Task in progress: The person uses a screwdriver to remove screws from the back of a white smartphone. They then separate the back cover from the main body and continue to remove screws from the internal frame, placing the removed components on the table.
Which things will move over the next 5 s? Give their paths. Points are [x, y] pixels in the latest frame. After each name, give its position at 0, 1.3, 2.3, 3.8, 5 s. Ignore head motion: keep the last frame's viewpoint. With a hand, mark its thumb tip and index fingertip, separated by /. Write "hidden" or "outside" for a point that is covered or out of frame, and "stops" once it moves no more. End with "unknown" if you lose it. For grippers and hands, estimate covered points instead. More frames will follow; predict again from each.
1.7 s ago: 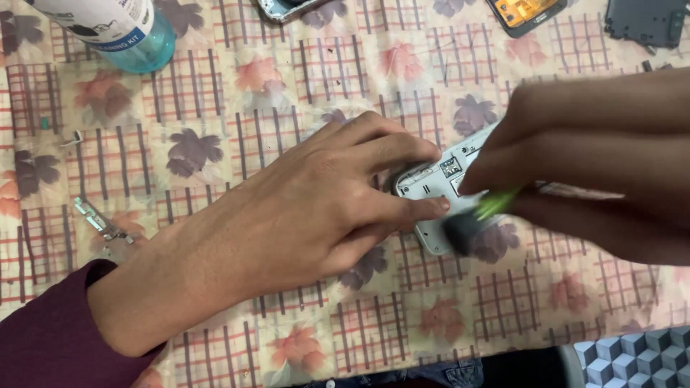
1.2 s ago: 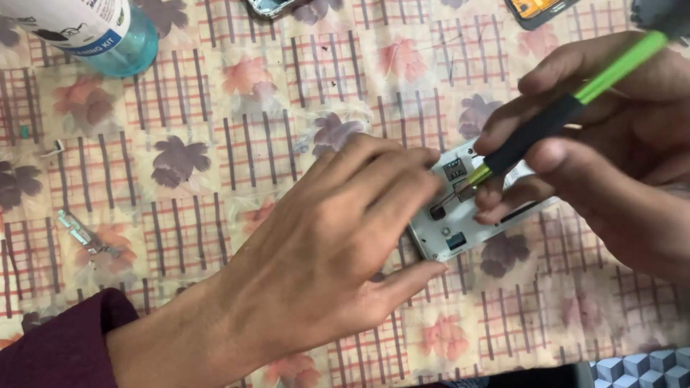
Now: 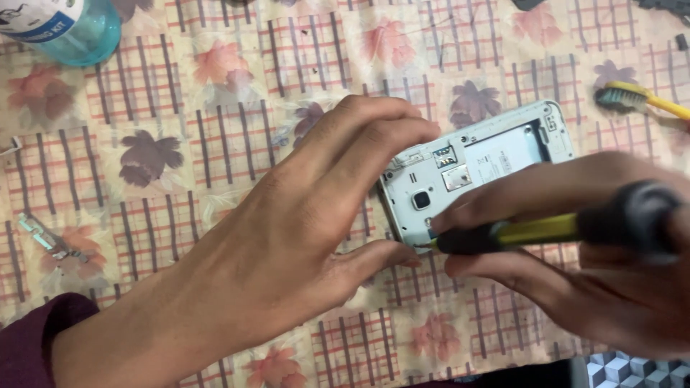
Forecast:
green and black screwdriver: [534, 231] [630, 224] [544, 99] [495, 158] [451, 118]
white smartphone: [477, 175] [481, 178] [473, 190] stops
left hand: [405, 260]/[434, 136] [412, 227]/[413, 218] [413, 275]/[402, 101] [417, 263]/[403, 107] [416, 258]/[384, 47]
right hand: [467, 277]/[451, 236] [522, 229]/[513, 199] [489, 162]/[488, 104] [438, 193]/[418, 146] [453, 168]/[479, 53]

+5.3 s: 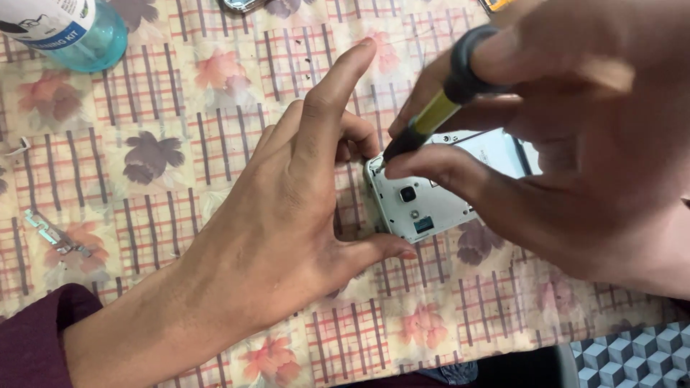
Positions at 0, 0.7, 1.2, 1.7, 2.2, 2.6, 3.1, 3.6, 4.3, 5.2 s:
green and black screwdriver: [434, 114] [447, 96] [444, 85] [427, 109] [413, 91] [401, 115] [474, 75] [525, 37] [447, 34] [408, 149]
white smartphone: [455, 181] [453, 182] [452, 181] [451, 182] [452, 180] [453, 177] [454, 184] [454, 184] [440, 169] [440, 169]
left hand: [405, 253]/[367, 47] [401, 261]/[384, 117] [399, 255]/[381, 127] [397, 243]/[383, 96] [398, 248]/[378, 89] [396, 237]/[386, 81] [360, 188]/[380, 153] [341, 158]/[338, 151] [327, 113]/[318, 112] [319, 114]/[323, 109]
right hand: [448, 167]/[453, 68] [445, 155]/[399, 106] [449, 154]/[407, 100] [436, 153]/[419, 78] [441, 152]/[436, 79] [422, 180]/[415, 104] [444, 144]/[414, 99] [470, 93]/[452, 57] [436, 72]/outside [411, 197]/[426, 41]

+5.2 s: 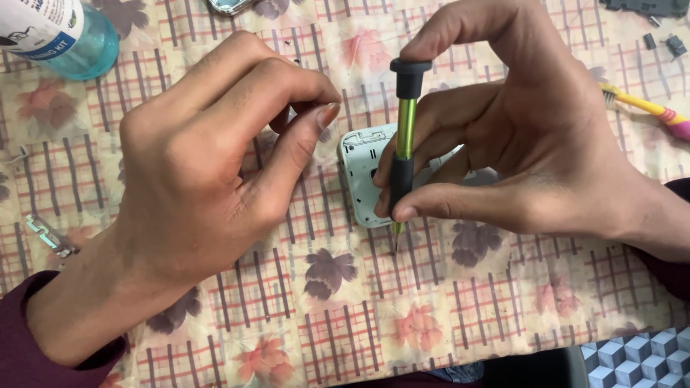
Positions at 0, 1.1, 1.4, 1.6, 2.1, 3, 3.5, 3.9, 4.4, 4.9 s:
green and black screwdriver: [404, 149] [470, 27] [492, 9] outside [636, 15] [628, 122] [622, 143] [635, 145] [634, 126] [626, 149]
white smartphone: [429, 170] [429, 170] [429, 170] [429, 170] [442, 165] [439, 166] [437, 169] stops
left hand: [313, 116]/[316, 110] [273, 58]/[283, 58] [246, 30]/outside [357, 145]/[366, 52] [385, 246]/[391, 107] [374, 258]/[378, 126] [369, 260]/[378, 128] [369, 262]/[376, 131] stops
right hand: [410, 197]/[418, 37] [457, 68]/outside [498, 46]/outside outside [586, 80]/[591, 46] [557, 169]/[566, 132] [578, 163]/[547, 151] [583, 203]/[558, 144] [574, 179]/[573, 127] [574, 172]/[555, 161]

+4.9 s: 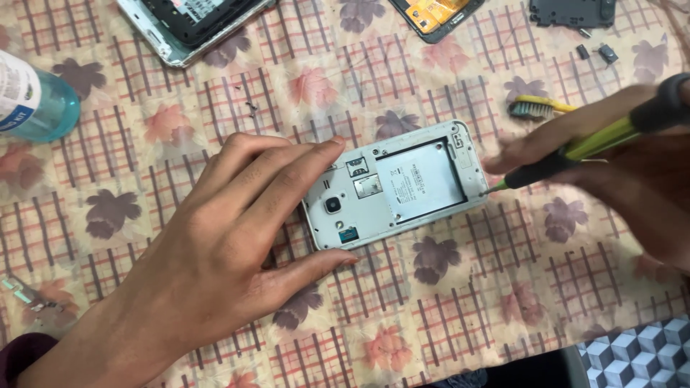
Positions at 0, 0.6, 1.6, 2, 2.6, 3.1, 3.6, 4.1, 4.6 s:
green and black screwdriver: [591, 144] [595, 139] [590, 148] [589, 128] [589, 132] [594, 143] [599, 127] [627, 113] [476, 80]
left hand: [344, 279]/[334, 154] [346, 282]/[336, 155] [344, 280]/[334, 153] [345, 281]/[334, 157] [345, 280]/[334, 157] [343, 281]/[333, 157] [344, 283]/[336, 158] [364, 287]/[348, 172] [349, 207]/[345, 205]
right hand: [544, 170]/[525, 161] [528, 164]/[508, 158] [544, 177]/[521, 153] [543, 162]/[526, 141] [529, 190]/[523, 119] [551, 166]/[540, 130] [544, 165]/[530, 138] [540, 159]/[510, 140] [428, 126]/[424, 94]

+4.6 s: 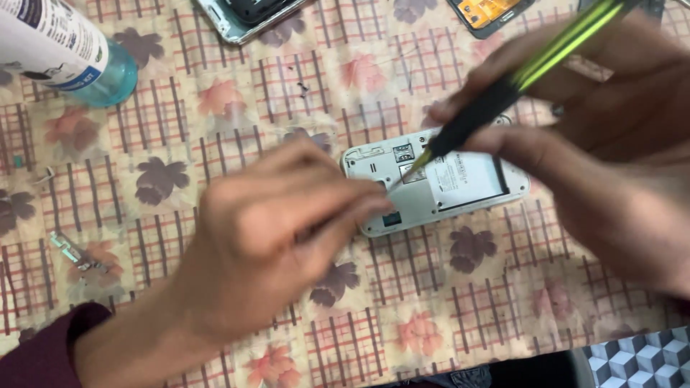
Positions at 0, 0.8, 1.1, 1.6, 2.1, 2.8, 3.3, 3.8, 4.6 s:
green and black screwdriver: [530, 73] [533, 51] [536, 49] [496, 71] [426, 89] [449, 47] [488, 47] [487, 47] [493, 43]
left hand: [389, 192]/[384, 190] [381, 259]/[374, 172] [385, 254]/[382, 170] [381, 255]/[379, 171] [381, 259]/[371, 175] [383, 255]/[375, 170] [379, 258]/[375, 171] [375, 262]/[373, 159] [373, 264]/[373, 167]
right hand: [475, 117]/[474, 85] [498, 91]/[497, 48] [493, 98]/[495, 43] [460, 118]/[470, 83] [450, 125]/[483, 59] [437, 114]/[462, 58] [478, 79]/outside [476, 97]/[515, 10] [474, 112]/[516, 23]

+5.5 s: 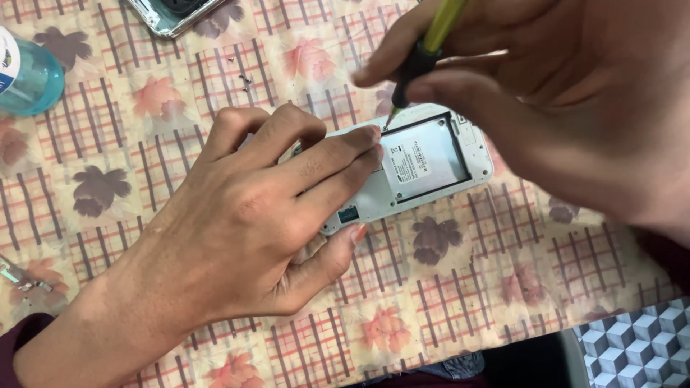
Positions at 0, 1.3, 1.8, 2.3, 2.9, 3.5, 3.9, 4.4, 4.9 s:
green and black screwdriver: [440, 30] [416, 27] [442, 44] [408, 48] [447, 30] [393, 138] [392, 124] [642, 66] [585, 99]
white smartphone: [398, 170] [398, 172] [399, 173] [397, 172] [399, 171] [385, 174] [392, 168] [328, 117] [323, 111]
left hand: [356, 233]/[359, 165] [359, 232]/[350, 169] [345, 233]/[359, 168] [339, 229]/[356, 164] [334, 227]/[354, 168] [363, 245]/[345, 164] [357, 242]/[340, 166] [324, 173]/[330, 155] [295, 155]/[298, 135]
right hand: [416, 82]/[404, 48] [416, 92]/[406, 51] [421, 100]/[407, 83] [439, 102]/[399, 46] [449, 59]/[418, 61] [399, 159]/[396, 124] [406, 144]/[398, 98] [522, 111]/[511, 92] [494, 103]/[490, 90]

